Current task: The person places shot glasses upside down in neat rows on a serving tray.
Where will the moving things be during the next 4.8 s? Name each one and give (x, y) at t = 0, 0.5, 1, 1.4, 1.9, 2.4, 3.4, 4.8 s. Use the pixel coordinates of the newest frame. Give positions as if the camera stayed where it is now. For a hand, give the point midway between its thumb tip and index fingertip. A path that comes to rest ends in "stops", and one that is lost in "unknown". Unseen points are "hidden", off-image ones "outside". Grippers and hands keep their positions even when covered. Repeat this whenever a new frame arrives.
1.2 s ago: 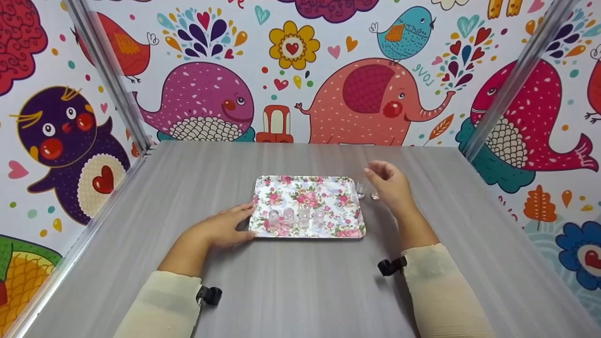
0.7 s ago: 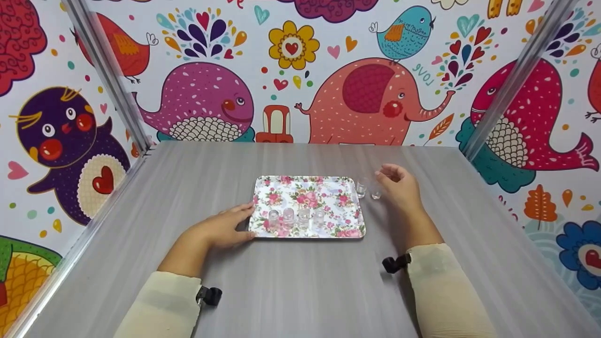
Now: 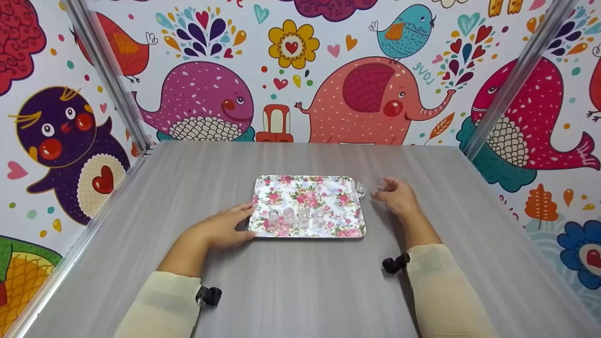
clear shot glass: (377, 189) (378, 190) (377, 186) (376, 180) (361, 179) (348, 180) (342, 197) (332, 216)
right hand: (376, 191) (375, 195) (375, 189) (374, 186) (356, 188) (347, 192) (337, 203) (350, 192)

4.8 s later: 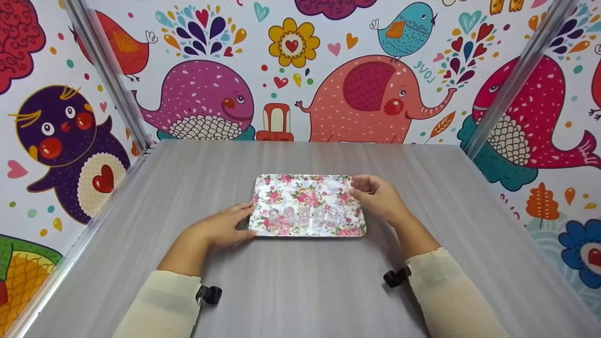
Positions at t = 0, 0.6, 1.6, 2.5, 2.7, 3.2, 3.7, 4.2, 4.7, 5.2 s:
clear shot glass: (361, 188) (361, 188) (362, 188) (366, 190) (364, 185) (356, 179) (352, 185) (350, 195) (355, 199) (349, 214)
right hand: (350, 191) (367, 185) (364, 196) (364, 198) (362, 193) (355, 189) (352, 193) (354, 194) (351, 203) (344, 217)

